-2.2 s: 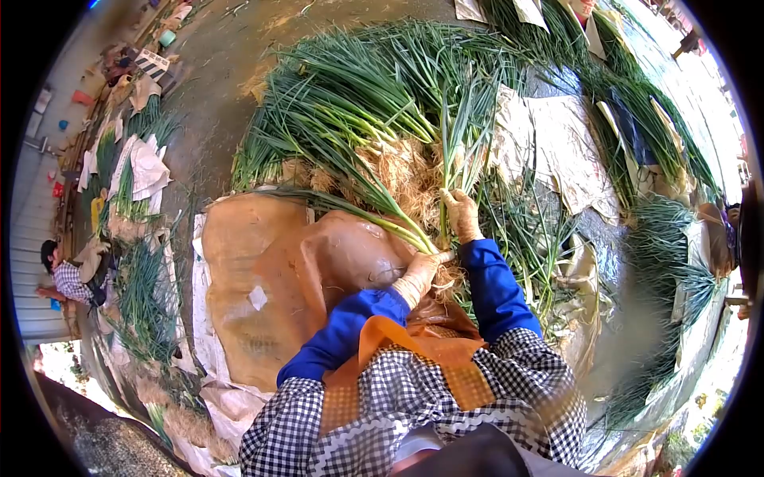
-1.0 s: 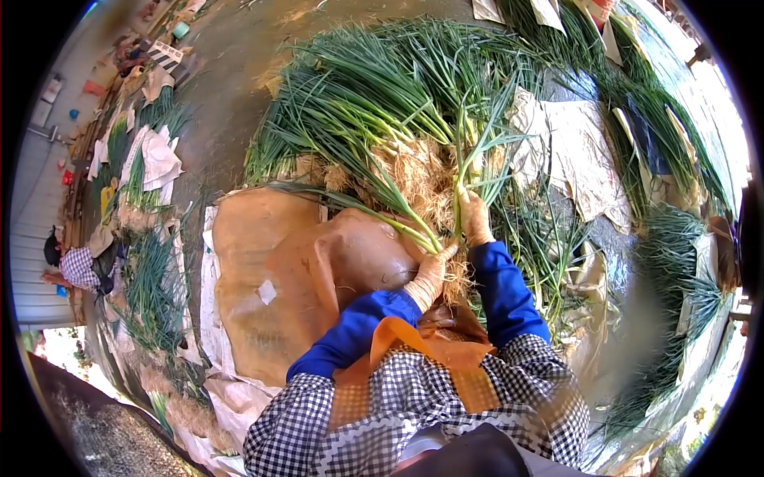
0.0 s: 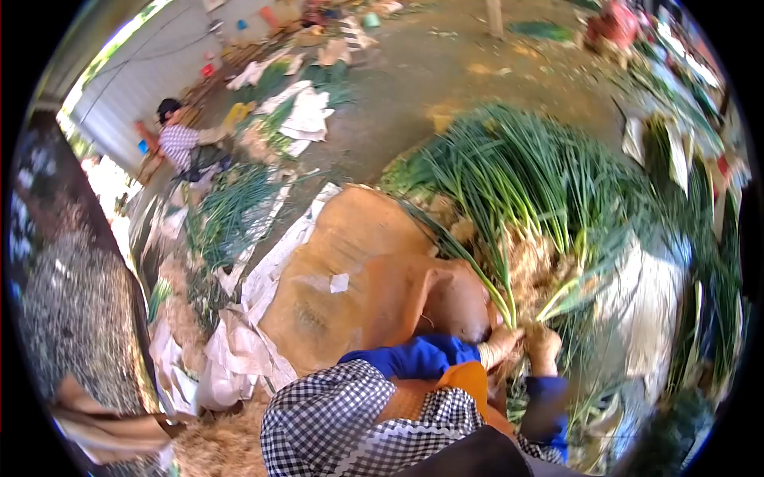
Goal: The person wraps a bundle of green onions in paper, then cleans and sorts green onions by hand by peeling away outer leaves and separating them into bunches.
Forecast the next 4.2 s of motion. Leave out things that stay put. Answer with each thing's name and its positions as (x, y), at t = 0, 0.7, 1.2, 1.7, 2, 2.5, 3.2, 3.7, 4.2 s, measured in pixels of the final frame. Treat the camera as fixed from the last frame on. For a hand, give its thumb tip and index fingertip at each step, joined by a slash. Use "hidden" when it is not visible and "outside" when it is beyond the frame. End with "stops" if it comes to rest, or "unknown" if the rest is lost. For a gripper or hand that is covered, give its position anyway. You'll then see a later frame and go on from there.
large bunch of green onions: (492, 268) (516, 280) (513, 280) (518, 285) (516, 266) (515, 195) (507, 274) stops
left hand: (525, 329)/(525, 329) (527, 319)/(530, 324) (525, 321)/(529, 325) (528, 330)/(529, 330) (523, 312)/(526, 305) (500, 234)/(512, 199) (535, 349)/(534, 344) (530, 333)/(529, 331) (525, 337)/(522, 335)
right hand: (527, 329)/(527, 323) (571, 304)/(558, 299) (555, 301)/(544, 302) (547, 332)/(540, 331) (588, 323)/(580, 323) (584, 260)/(587, 267) (552, 306)/(557, 311) (544, 393)/(550, 390) (545, 303)/(548, 314)

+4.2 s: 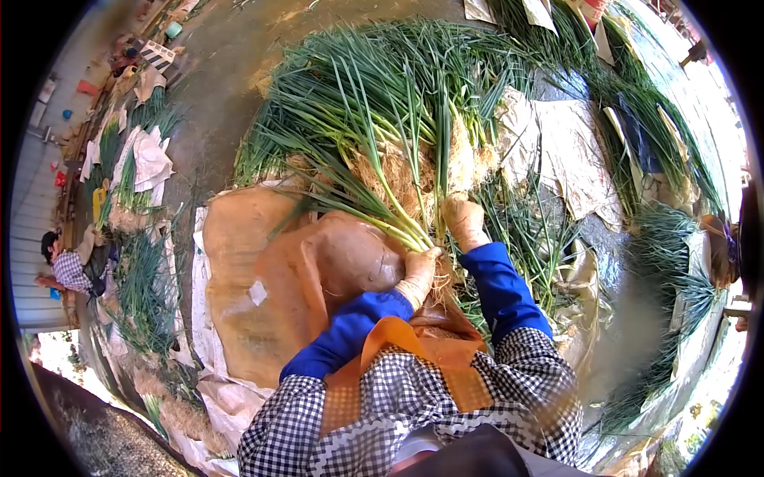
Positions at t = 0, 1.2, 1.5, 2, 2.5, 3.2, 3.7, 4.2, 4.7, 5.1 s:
large bunch of green onions: (388, 200) (389, 198) (386, 200) (389, 199) (382, 184) (345, 154) (376, 190) (384, 186) (383, 196) (383, 189)
left hand: (439, 249)/(436, 247) (433, 241)/(436, 242) (439, 246)/(440, 241) (438, 241)/(441, 241) (428, 234)/(436, 228) (394, 203)/(400, 205) (444, 247)/(445, 243) (431, 242)/(434, 237) (442, 254)/(442, 251) (427, 237)/(430, 235)
right hand: (440, 206)/(451, 214) (505, 280)/(512, 283) (423, 192)/(431, 182) (564, 137)/(552, 130) (463, 203)/(457, 206) (456, 184)/(456, 183) (456, 211)/(460, 215) (515, 256)/(513, 255) (446, 196)/(446, 204) (502, 260)/(503, 272)

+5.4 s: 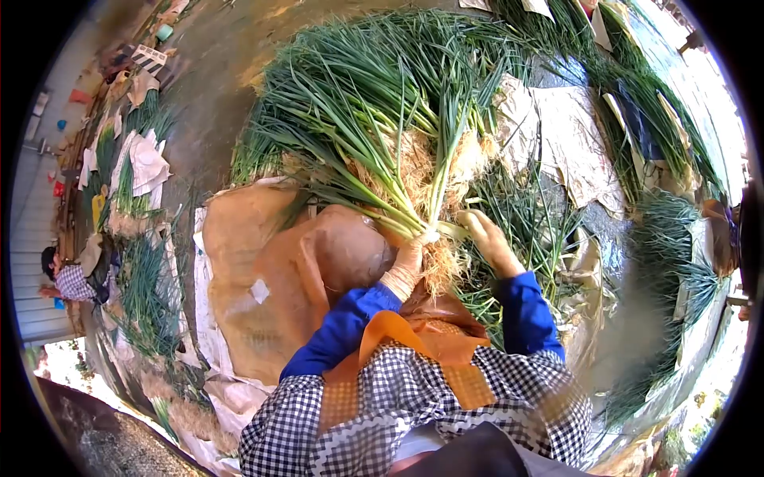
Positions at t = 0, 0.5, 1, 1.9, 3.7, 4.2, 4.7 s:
large bunch of green onions: (388, 185) (355, 159) (331, 159) (361, 185) (367, 184) stops
left hand: (431, 234)/(432, 229) (383, 212)/(393, 185) (389, 214)/(390, 193) (434, 244)/(434, 237) (426, 242)/(430, 233) (417, 239)/(425, 231) (415, 240)/(422, 236)
right hand: (467, 227)/(468, 225) (495, 211)/(498, 213) (448, 102)/(444, 109) (421, 198)/(418, 195) (435, 178)/(429, 186) (496, 225)/(506, 220) (583, 125)/(570, 122)

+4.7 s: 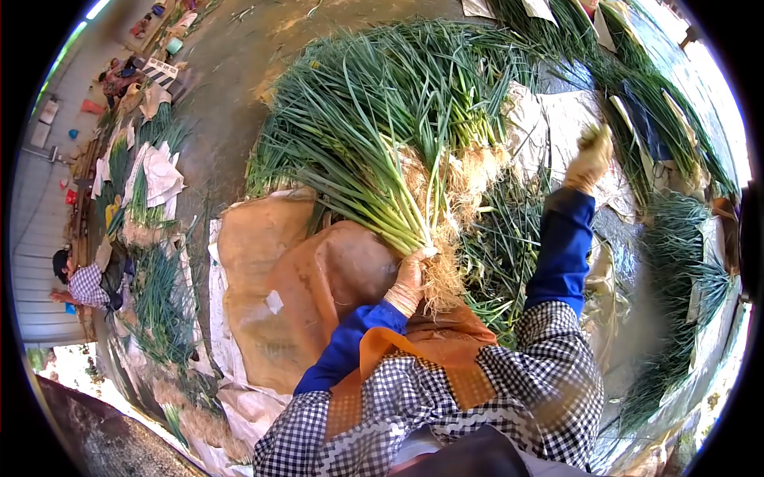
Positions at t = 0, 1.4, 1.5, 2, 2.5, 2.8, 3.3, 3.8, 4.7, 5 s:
large bunch of green onions: (380, 193) (377, 189) (380, 189) (377, 192) (363, 190) (362, 185) (372, 194) (377, 196) (372, 191) (373, 191)
right hand: (588, 130)/(576, 127) (442, 199)/(437, 209) (440, 202)/(439, 211) (457, 206)/(463, 198) (454, 132)/(458, 132) (453, 173)/(458, 170) (433, 188)/(421, 196) (497, 239)/(504, 238) (420, 186)/(426, 187) (522, 234)/(520, 243)

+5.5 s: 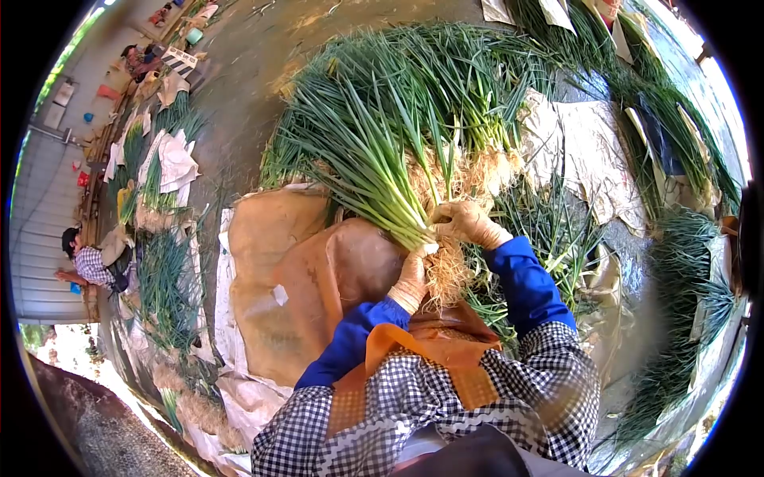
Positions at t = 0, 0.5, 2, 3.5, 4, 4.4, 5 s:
large bunch of green onions: (382, 188) (387, 189) (331, 144) (247, 315) (261, 319) stops
small bunch of green onions: hidden hidden hidden hidden hidden (367, 140) (372, 168)
left hand: (432, 248)/(436, 236) (433, 246)/(439, 237) (254, 179)/(308, 154) (301, 330)/(300, 320) (294, 313)/(290, 307) (438, 199)/(419, 177) (411, 209)/(420, 215)
right hand: (433, 230)/(431, 213) (446, 229)/(445, 220) (488, 212)/(490, 190) (494, 174)/(492, 178) (404, 127)/(412, 127) (433, 153)/(424, 163) (475, 188)/(480, 187)

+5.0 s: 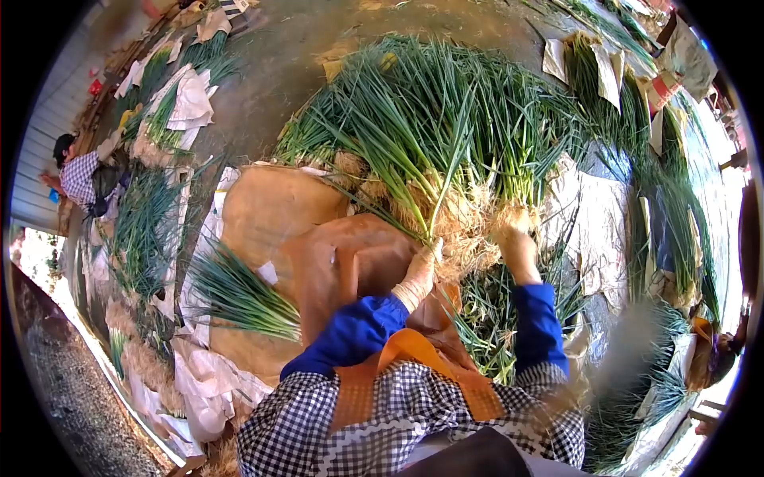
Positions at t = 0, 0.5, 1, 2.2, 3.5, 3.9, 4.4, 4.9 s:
small bunch of green onions: (412, 185) (421, 199) (418, 200) (422, 203) (421, 204) (416, 207) (406, 204) (404, 204)
left hand: (437, 237)/(442, 245) (455, 256)/(457, 247) (459, 264)/(460, 252) (464, 268)/(460, 255) (456, 272)/(462, 267) (460, 273)/(459, 270) (438, 264)/(441, 260) (417, 277)/(424, 276)
right hand: (496, 235)/(500, 234) (457, 234)/(458, 241) (488, 252)/(485, 256) (518, 284)/(520, 283) (515, 326)/(516, 324) (444, 242)/(436, 243) (537, 271)/(528, 276) (446, 236)/(435, 238)

